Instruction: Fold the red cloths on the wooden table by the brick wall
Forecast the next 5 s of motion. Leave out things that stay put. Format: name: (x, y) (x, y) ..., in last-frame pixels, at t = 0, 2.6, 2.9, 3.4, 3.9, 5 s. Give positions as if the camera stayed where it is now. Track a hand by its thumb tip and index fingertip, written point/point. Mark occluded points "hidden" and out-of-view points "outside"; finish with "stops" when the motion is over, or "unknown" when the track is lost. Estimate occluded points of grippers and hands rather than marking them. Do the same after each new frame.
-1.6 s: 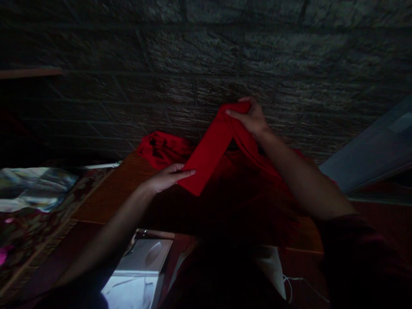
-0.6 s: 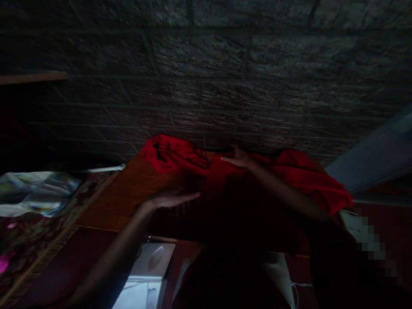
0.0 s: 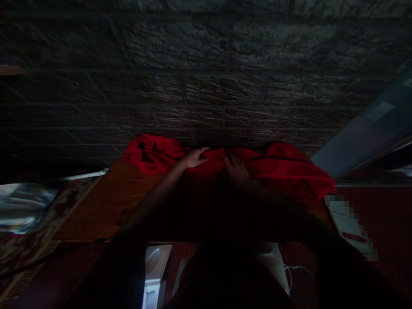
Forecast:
red fringed cloth: (225, 189) (240, 193) (240, 191) (241, 192) (239, 193) (227, 195)
left hand: (207, 159)/(210, 149) (187, 207)/(176, 191) (189, 207)/(176, 190) (190, 209)/(182, 189) (189, 211)/(183, 187) (186, 180)/(178, 163)
right hand: (224, 173)/(223, 156) (257, 184)/(262, 165) (270, 179)/(264, 163) (282, 148)/(276, 140) (265, 165)/(258, 157) (256, 199)/(249, 195)

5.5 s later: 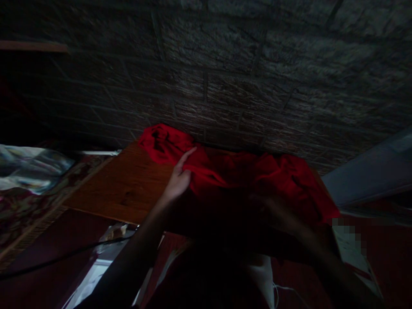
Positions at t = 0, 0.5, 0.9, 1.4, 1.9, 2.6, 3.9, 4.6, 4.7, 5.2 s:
red fringed cloth: (232, 197) (229, 196) (225, 198) (228, 205) (232, 208) (236, 203) (233, 201) (233, 200) (234, 200) (230, 198)
left hand: (195, 167)/(197, 150) (188, 171)/(188, 153) (177, 196)/(170, 179) (198, 218)/(191, 204) (195, 219)/(182, 198) (196, 221)/(193, 199) (205, 225)/(204, 210) (211, 193)/(216, 178) (212, 196)/(217, 179) (197, 180)/(198, 175)
right hand: (252, 209)/(243, 204) (259, 200)/(253, 200) (250, 182)/(249, 182) (253, 182)/(251, 177) (221, 182)/(209, 173) (234, 161)/(227, 152) (225, 156)/(219, 145) (226, 145)/(223, 144) (226, 144)/(224, 142) (228, 151)/(224, 141)

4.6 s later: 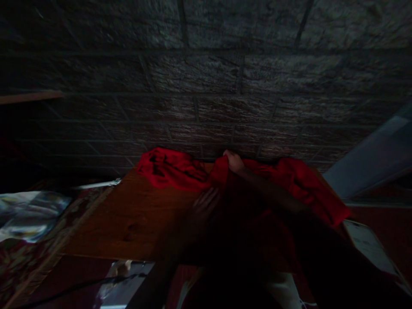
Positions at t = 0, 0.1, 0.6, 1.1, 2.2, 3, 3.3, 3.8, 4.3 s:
red fringed cloth: (241, 215) (242, 214) (238, 213) (238, 211) (239, 214) (239, 219) (236, 220) (235, 222) (235, 223)
left hand: (217, 212)/(220, 195) (220, 214)/(221, 195) (201, 200)/(202, 193) (206, 209)/(205, 207) (195, 220)/(191, 209) (197, 220)/(195, 208) (197, 219)/(194, 208) (198, 220)/(197, 212) (194, 219)/(189, 206)
right hand: (224, 158)/(222, 157) (224, 157)/(222, 155) (228, 163)/(222, 154) (243, 218)/(240, 204) (264, 193)/(259, 188) (217, 194)/(221, 201) (214, 196)/(216, 200) (216, 199)/(227, 211) (213, 194)/(214, 202)

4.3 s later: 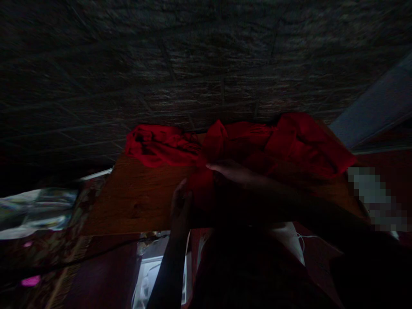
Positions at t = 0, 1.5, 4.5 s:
red fringed cloth: (235, 189) (234, 188) (240, 180)
left hand: (192, 192)/(185, 180) (199, 182)/(202, 180) unknown
right hand: (207, 164)/(209, 172) (209, 154)/(207, 158) (216, 128)/(216, 134)

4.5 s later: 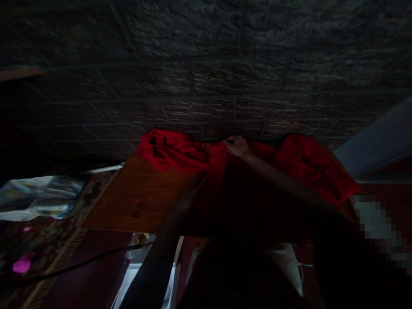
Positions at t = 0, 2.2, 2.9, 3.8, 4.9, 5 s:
right hand: (224, 141)/(224, 146) (260, 184)/(257, 179) (270, 180)/(267, 180) (214, 226)/(218, 225) (238, 213)/(230, 207) (238, 213)/(231, 207)

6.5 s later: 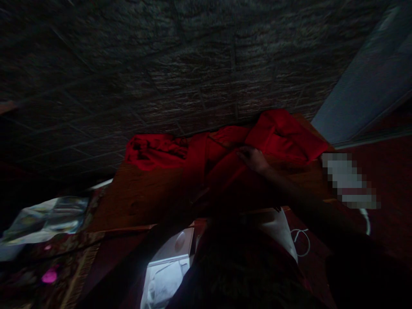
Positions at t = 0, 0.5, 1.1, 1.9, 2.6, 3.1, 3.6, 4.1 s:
red fringed cloth: (225, 172) (225, 173) (219, 176) (217, 171) (215, 164) (206, 158) (211, 149) (224, 172)
left hand: (202, 203)/(208, 189) (204, 205)/(206, 205) (210, 204)/(206, 193) unknown
right hand: (238, 153)/(236, 151) (238, 154)/(236, 149) (206, 135)/(198, 132) (192, 120)/(184, 116) (192, 122)/(183, 119) (199, 113)/(198, 114) (205, 100)/(205, 108) (229, 141)/(229, 136)

